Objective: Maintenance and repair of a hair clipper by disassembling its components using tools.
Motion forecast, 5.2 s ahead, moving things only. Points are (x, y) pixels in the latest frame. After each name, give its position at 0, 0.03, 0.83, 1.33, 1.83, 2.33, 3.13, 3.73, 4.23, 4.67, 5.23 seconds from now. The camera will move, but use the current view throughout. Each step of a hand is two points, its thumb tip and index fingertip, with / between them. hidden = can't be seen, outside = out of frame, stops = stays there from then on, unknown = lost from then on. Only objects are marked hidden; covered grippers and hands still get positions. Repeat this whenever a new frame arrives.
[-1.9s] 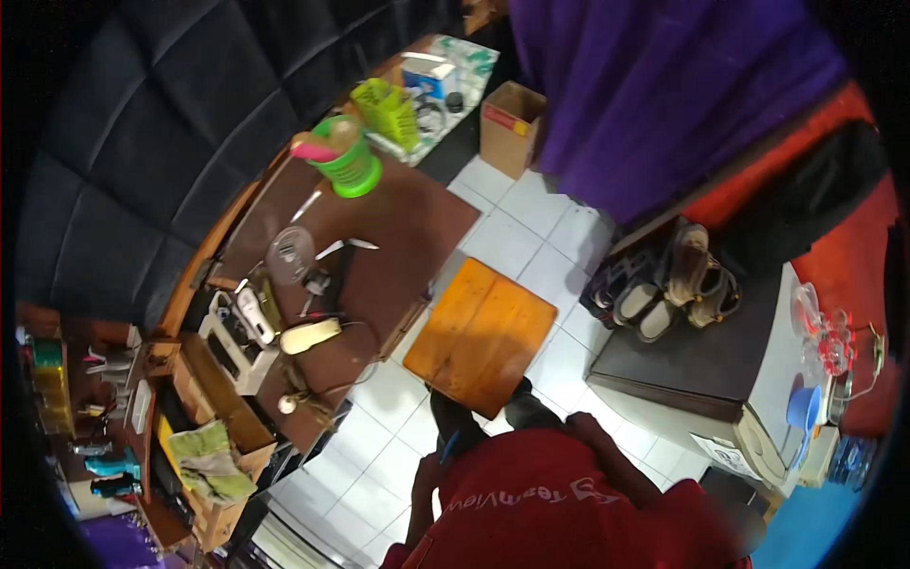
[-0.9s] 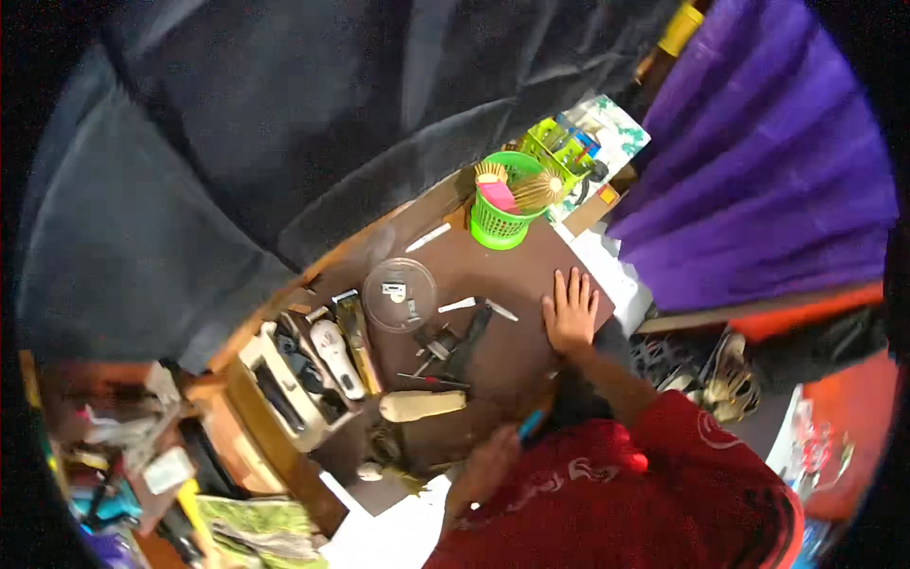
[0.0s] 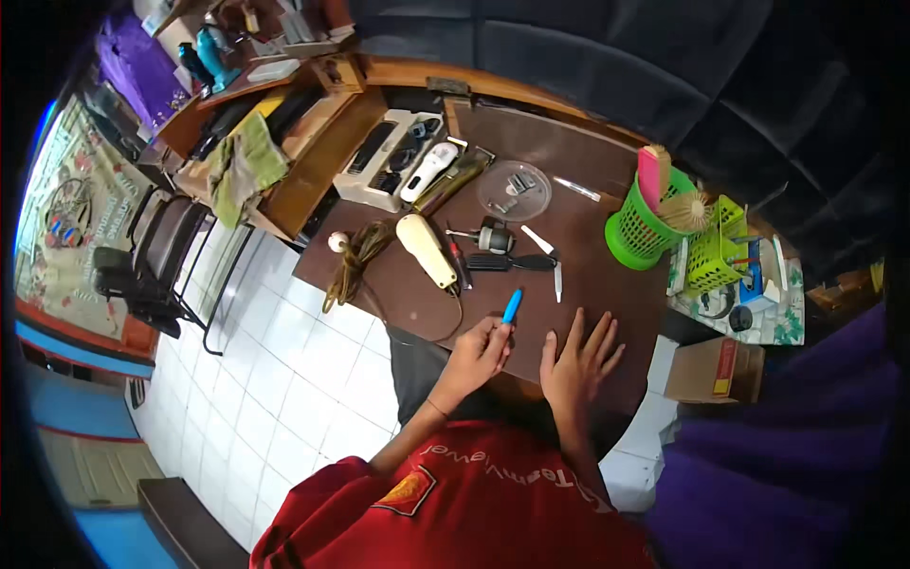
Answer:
blue pen: (510, 310) (508, 311) (517, 347) (531, 343) (544, 341) (542, 329) stops
cream and black corded hair clipper: (427, 252) (427, 252) (427, 252) (427, 249) (415, 253) (414, 251) (385, 297) (408, 305) stops
left hand: (503, 328)/(511, 334) (504, 327)/(512, 333) (522, 355)/(523, 336) (455, 253)/(416, 221) (439, 268)/(390, 232) (433, 268)/(409, 238) (321, 337)/(430, 287) (351, 333)/(458, 300) (348, 340)/(466, 307) (344, 336)/(467, 306) (354, 334)/(468, 312)
right hand: (554, 338)/(585, 314) (554, 339)/(584, 314) (552, 354)/(552, 329) (566, 355)/(563, 334) (565, 352)/(566, 329) (567, 348)/(572, 328) stops

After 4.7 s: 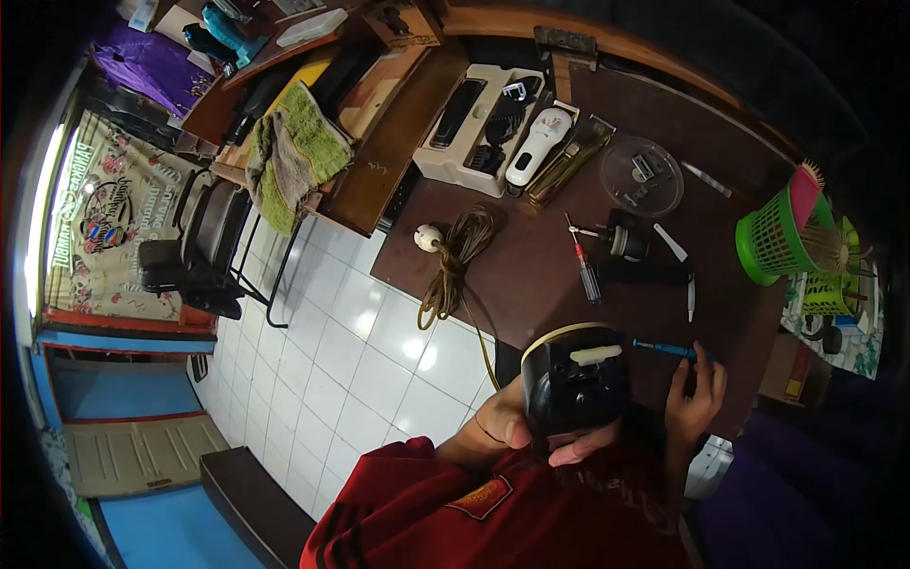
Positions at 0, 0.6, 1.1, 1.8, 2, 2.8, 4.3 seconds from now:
cream and black corded hair clipper: (574, 378) (572, 376) (569, 376) (570, 379) (575, 374) (540, 295) (535, 316)
black cleaning brush: (643, 273) (643, 273) (643, 273) (643, 273) (643, 273) (643, 273) (588, 332)
left hand: (497, 438)/(633, 369) (510, 433)/(628, 370) (506, 432)/(627, 371) (508, 437)/(626, 377) (506, 425)/(623, 357) (561, 300)/(541, 276) (567, 332)/(544, 290)
right hand: (688, 365)/(697, 344) (688, 364)/(697, 344) (688, 364)/(697, 344) (690, 363)/(697, 343) (688, 364)/(697, 344) (678, 356)/(691, 338) (604, 367)/(605, 327)

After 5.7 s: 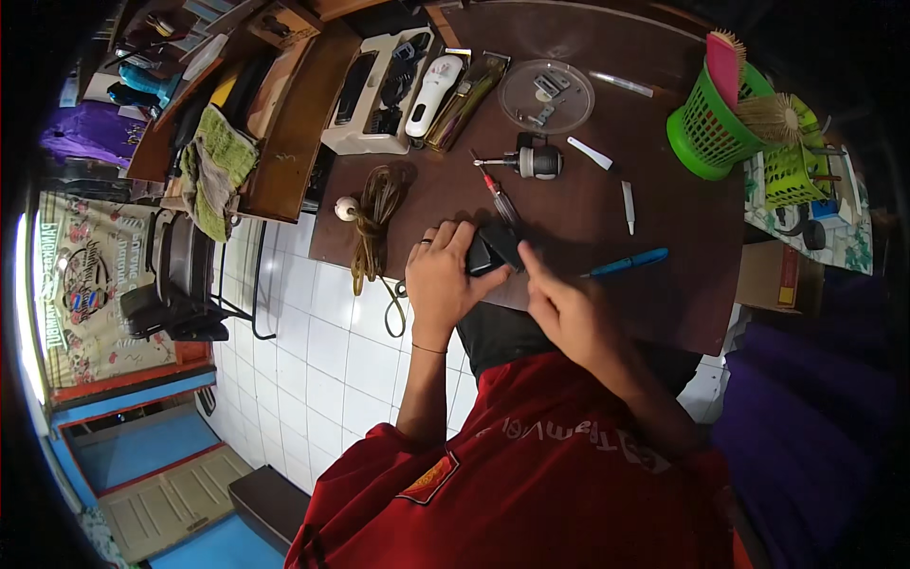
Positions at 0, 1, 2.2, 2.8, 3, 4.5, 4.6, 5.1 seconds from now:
cream and black corded hair clipper: (469, 257) (474, 259) (476, 256) (477, 252) (479, 259) (495, 257) (496, 256) (493, 240)
black cleaning brush: (512, 256) (509, 272) (518, 239) (547, 263) (536, 270) (554, 263) (549, 239) (552, 245)
left hand: (513, 265)/(472, 235) (505, 275)/(480, 225) (508, 271)/(481, 223) (506, 264)/(468, 226) (513, 269)/(479, 226) (525, 269)/(496, 224) (524, 272)/(496, 228) (520, 254)/(486, 215)
right hand: (541, 278)/(536, 229) (527, 308)/(521, 262) (531, 273)/(528, 231) (561, 287)/(541, 268) (545, 293)/(528, 277) (558, 289)/(557, 259) (556, 278)/(557, 253) (560, 279)/(557, 254)

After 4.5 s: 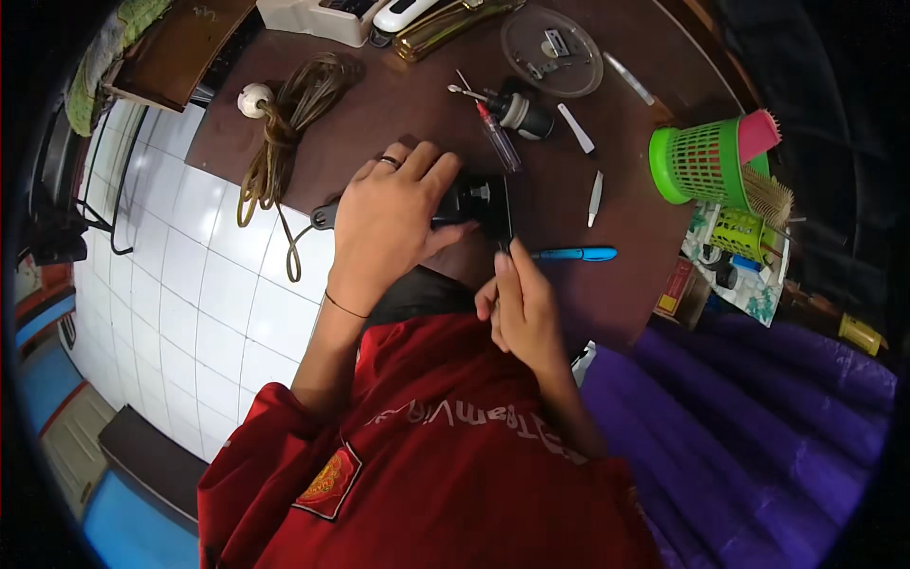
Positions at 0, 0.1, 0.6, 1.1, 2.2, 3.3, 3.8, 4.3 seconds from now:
cream and black corded hair clipper: (434, 203) (436, 202) (436, 182) hidden hidden (436, 208) stops
black cleaning brush: (499, 228) (498, 198) (500, 207) hidden hidden (499, 212) (497, 192) (487, 183)
left hand: (466, 227)/(448, 165) (465, 230)/(447, 170) (462, 207)/(438, 150) (444, 210)/(437, 178) (436, 203)/(422, 169) (472, 218)/(445, 171) stops
right hand: (498, 258)/(498, 221) (496, 245)/(496, 214) (501, 246)/(497, 216) (450, 222)/(466, 195) (451, 206)/(447, 176) (505, 233)/(506, 188) (504, 225)/(509, 176) (500, 223)/(502, 175)

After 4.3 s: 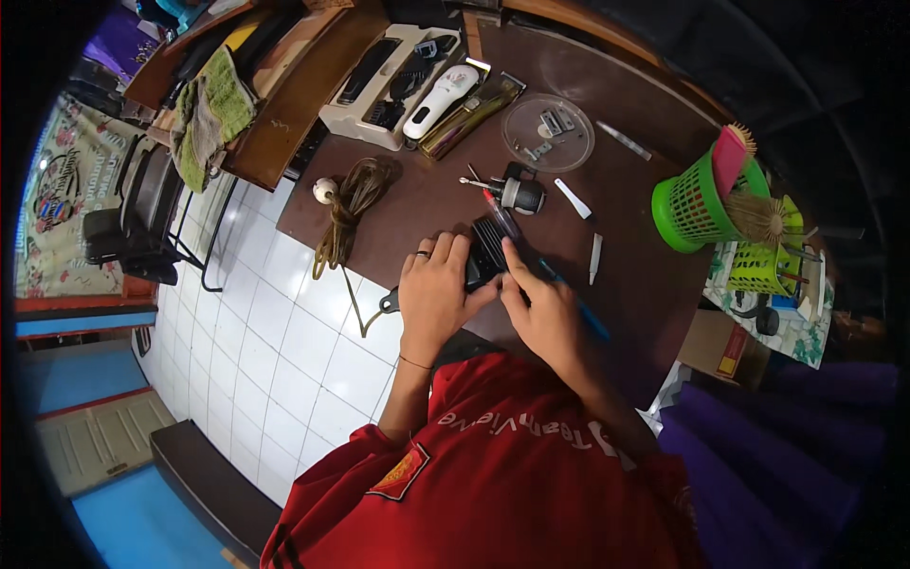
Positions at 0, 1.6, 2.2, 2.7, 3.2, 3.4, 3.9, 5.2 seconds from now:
black cleaning brush: (496, 253) (530, 306) (521, 285) (514, 269) (512, 282) (526, 277) (510, 278) (514, 268)
right hand: (510, 287)/(508, 246) (539, 327)/(534, 293) (537, 314)/(527, 283) (526, 301)/(515, 277) (520, 312)/(506, 298) (532, 308)/(517, 293) (524, 307)/(509, 297) (529, 292)/(512, 283)

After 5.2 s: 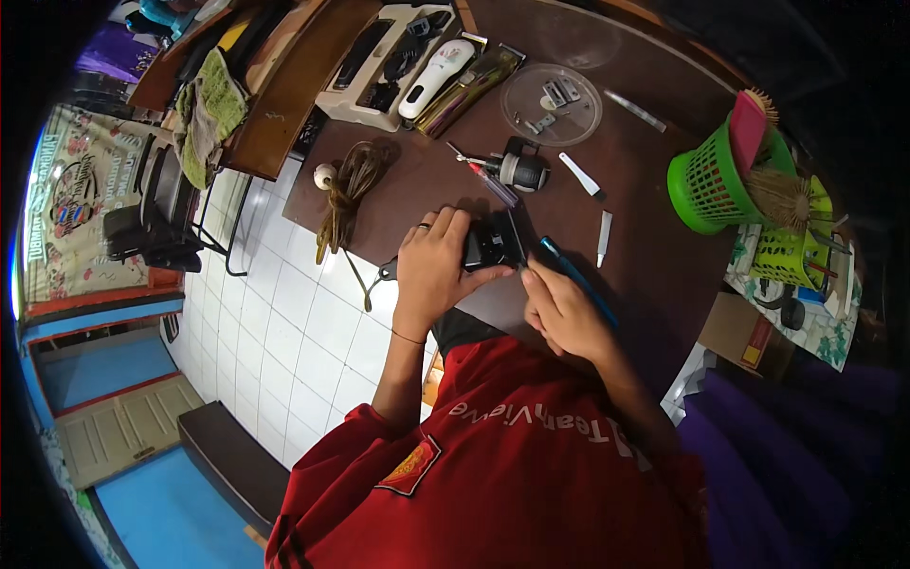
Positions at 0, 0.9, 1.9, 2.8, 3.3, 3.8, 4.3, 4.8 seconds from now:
black cleaning brush: (515, 249) (490, 271) (530, 242) (645, 209) (640, 203) (642, 217) stops
left hand: (507, 269)/(467, 225) (500, 271)/(462, 224) (502, 282)/(473, 228) (493, 266)/(474, 211) (536, 154)/(495, 132) (517, 153)/(488, 138) (490, 135)/(485, 124) (497, 138)/(484, 124)
right hand: (529, 274)/(515, 265) (502, 297)/(509, 243) (542, 275)/(531, 237) (639, 243)/(638, 215) (646, 244)/(650, 212) (640, 249)/(651, 219) (644, 242)/(661, 213) (646, 245)/(659, 218)

